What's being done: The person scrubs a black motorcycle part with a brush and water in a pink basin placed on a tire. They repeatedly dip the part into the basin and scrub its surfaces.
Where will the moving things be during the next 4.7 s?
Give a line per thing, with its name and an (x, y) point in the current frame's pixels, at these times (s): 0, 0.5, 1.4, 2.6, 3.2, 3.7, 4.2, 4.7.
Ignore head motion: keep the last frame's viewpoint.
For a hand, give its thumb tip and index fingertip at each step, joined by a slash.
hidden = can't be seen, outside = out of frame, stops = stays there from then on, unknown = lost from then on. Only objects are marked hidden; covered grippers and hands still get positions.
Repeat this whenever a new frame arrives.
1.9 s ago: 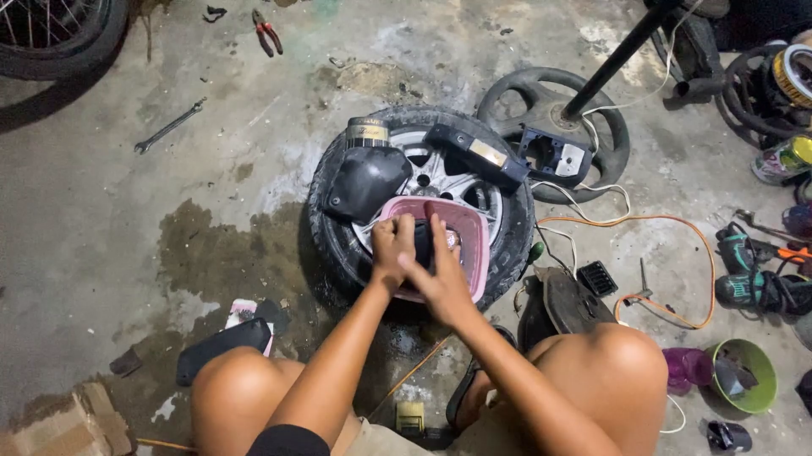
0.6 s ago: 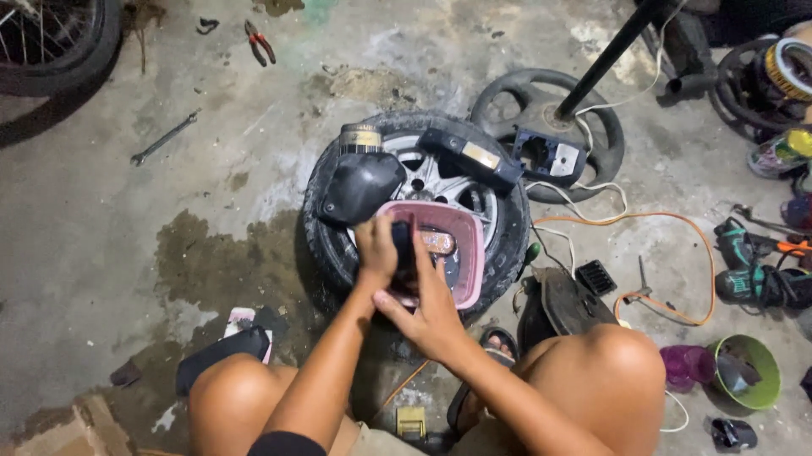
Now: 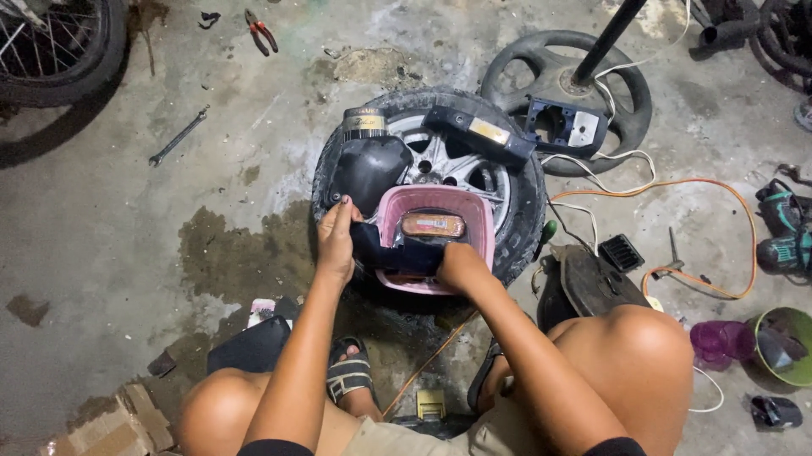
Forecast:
black plastic motorcycle part: (391, 252) (395, 242) (431, 237) (411, 245) (398, 253) (403, 246) (412, 238) (418, 242)
reddish-brown folded scrubbing pad: (423, 216) (422, 220) (436, 200) (452, 212) (418, 232) (414, 224) (418, 219) (425, 214)
left hand: (344, 198)/(354, 220) (350, 190)/(371, 213) (416, 200)/(425, 206) (381, 196)/(397, 212) (358, 199)/(370, 232) (380, 197)/(402, 223) (383, 198)/(402, 208) (387, 196)/(403, 211)
right hand: (441, 269)/(445, 264) (409, 251)/(428, 209) (400, 254)/(437, 197) (435, 231)/(441, 195) (418, 248)/(412, 230) (408, 257)/(403, 234) (413, 254)/(409, 230) (422, 241)/(419, 219)

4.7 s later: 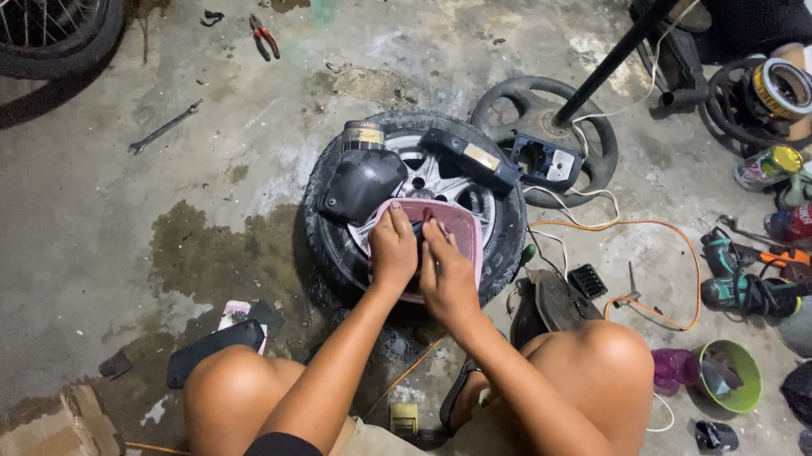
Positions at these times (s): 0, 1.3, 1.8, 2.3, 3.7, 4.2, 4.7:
black plastic motorcycle part: (417, 247) (396, 252) (396, 252) (392, 254) (392, 250) (394, 254) (408, 248)
left hand: (393, 201)/(405, 217) (364, 198)/(385, 228) (383, 203)/(392, 232) (359, 190)/(369, 228) (376, 188)/(385, 221) (392, 188)/(400, 227) (397, 190)/(406, 227)
right hand: (424, 246)/(423, 224) (429, 245)/(428, 223) (408, 252)/(407, 220) (449, 221)/(436, 204) (447, 227)/(437, 215) (436, 231)/(430, 207) (395, 274)/(433, 194)

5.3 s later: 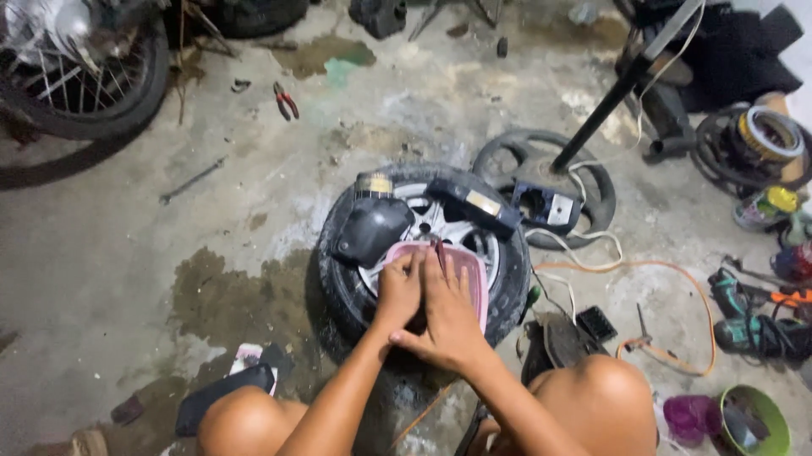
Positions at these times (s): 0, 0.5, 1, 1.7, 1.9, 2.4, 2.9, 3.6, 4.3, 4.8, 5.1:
reddish-brown folded scrubbing pad: (439, 251) (434, 245) (431, 257) (433, 260) (430, 255) (431, 252) (431, 249) (422, 250) (424, 255) (431, 259) (429, 265)
left hand: (420, 253)/(430, 269) (426, 251)/(427, 274) (421, 249)/(431, 271) (420, 248)/(416, 279) (420, 247)/(425, 274) (413, 246)/(416, 275) (420, 253)/(424, 277) (414, 250)/(419, 276) (410, 247)/(420, 274) (414, 252)/(419, 281) (404, 245)/(409, 275)
right hand: (383, 342)/(427, 254) (409, 298)/(432, 247) (438, 299)/(429, 256) (448, 292)/(428, 266) (440, 285)/(427, 257) (395, 322)/(447, 249) (411, 308)/(456, 245) (397, 313)/(441, 242) (387, 332)/(442, 250) (392, 339)/(447, 256) (399, 324)/(448, 256)

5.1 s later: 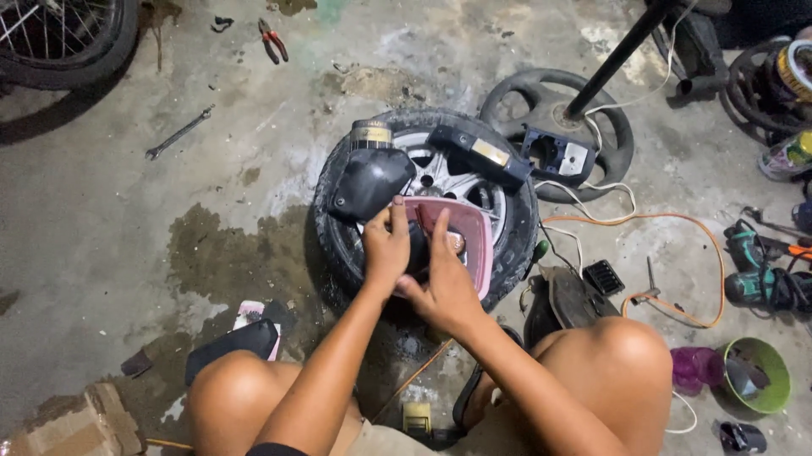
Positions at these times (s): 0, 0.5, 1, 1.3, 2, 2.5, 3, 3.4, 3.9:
black plastic motorcycle part: (417, 250) (424, 250) (395, 254) (388, 256) (400, 254) (405, 256) (413, 259) (416, 256) (420, 255)
reddish-brown folded scrubbing pad: (426, 222) (429, 222) (457, 219) (454, 224) (430, 220) (417, 222) (420, 220) (426, 206) (433, 206)
left hand: (399, 200)/(405, 232) (407, 206)/(411, 237) (361, 193)/(376, 227) (339, 192)/(363, 231) (364, 190)/(389, 227) (376, 190)/(399, 224) (394, 198)/(407, 228) (429, 216)/(419, 230) (423, 216)/(418, 223)
right hand: (394, 285)/(447, 211) (397, 285)/(449, 211) (448, 241)/(481, 203) (457, 243)/(477, 209) (425, 265)/(454, 205) (415, 274)/(437, 211) (411, 278)/(432, 214) (421, 254)/(429, 213) (422, 260)/(440, 212)

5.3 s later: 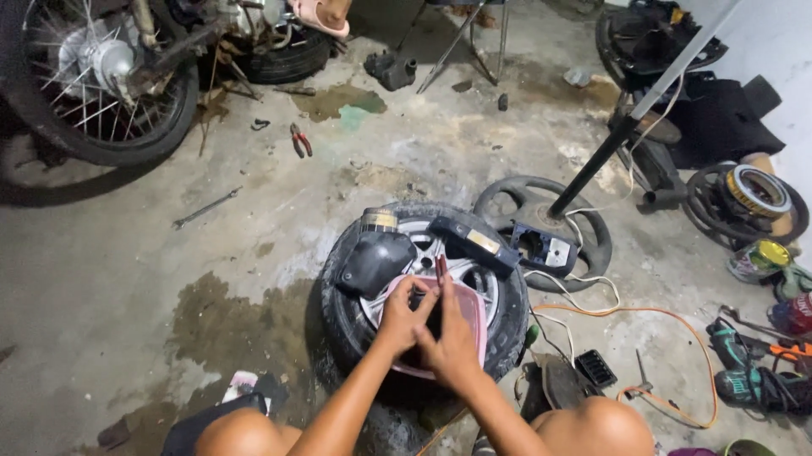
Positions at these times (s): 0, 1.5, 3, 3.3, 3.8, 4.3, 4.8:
reddish-brown folded scrubbing pad: (440, 269) (438, 284) (448, 309) (444, 310) (445, 306) (446, 301) (447, 295)
right hand: (414, 325)/(446, 274) (435, 311)/(446, 284) (443, 312)/(444, 313) (441, 313)/(434, 304) (431, 327)/(430, 331) (437, 335)/(430, 339) (435, 317)/(447, 280)

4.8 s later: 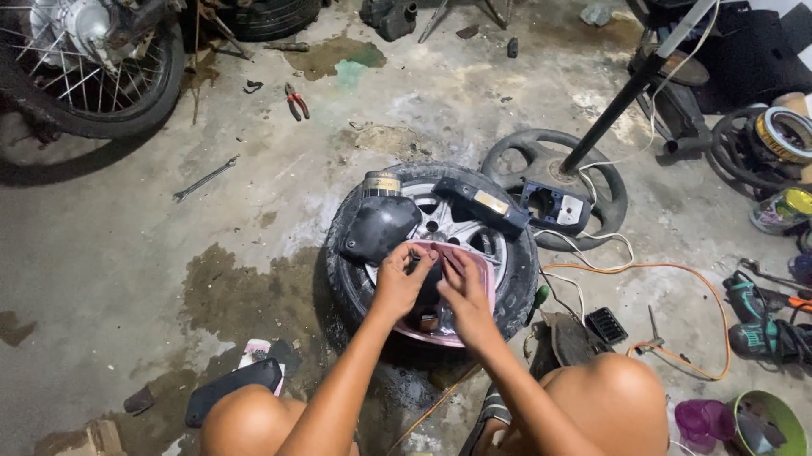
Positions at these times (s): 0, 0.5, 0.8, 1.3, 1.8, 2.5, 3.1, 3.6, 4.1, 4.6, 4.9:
black plastic motorcycle part: (428, 289) (431, 289) (432, 294) (435, 292) (435, 288) (431, 308) (432, 295) (429, 294) (431, 297) (433, 302) (436, 303)
reddish-brown folded scrubbing pad: (452, 262) (443, 247) (446, 249) (450, 251) (450, 249) (458, 239) (450, 249) (442, 251) (442, 246) (450, 247) (450, 249)
left hand: (433, 253)/(426, 254) (440, 258)/(432, 265) (444, 262)/(437, 268) (444, 262)/(437, 268) (446, 263)/(442, 271) (448, 261)/(444, 268) (443, 255)/(438, 265) (438, 255)/(434, 260) (443, 255)/(439, 259) (448, 264)/(447, 267) (447, 263)/(446, 267)
right hand: (439, 285)/(451, 247) (419, 293)/(455, 244) (430, 285)/(461, 242) (427, 299)/(459, 249) (427, 280)/(462, 246) (436, 274)/(467, 244) (431, 289)/(458, 246) (435, 290)/(447, 256) (440, 278)/(449, 250) (443, 272)/(455, 249) (451, 267)/(453, 249)

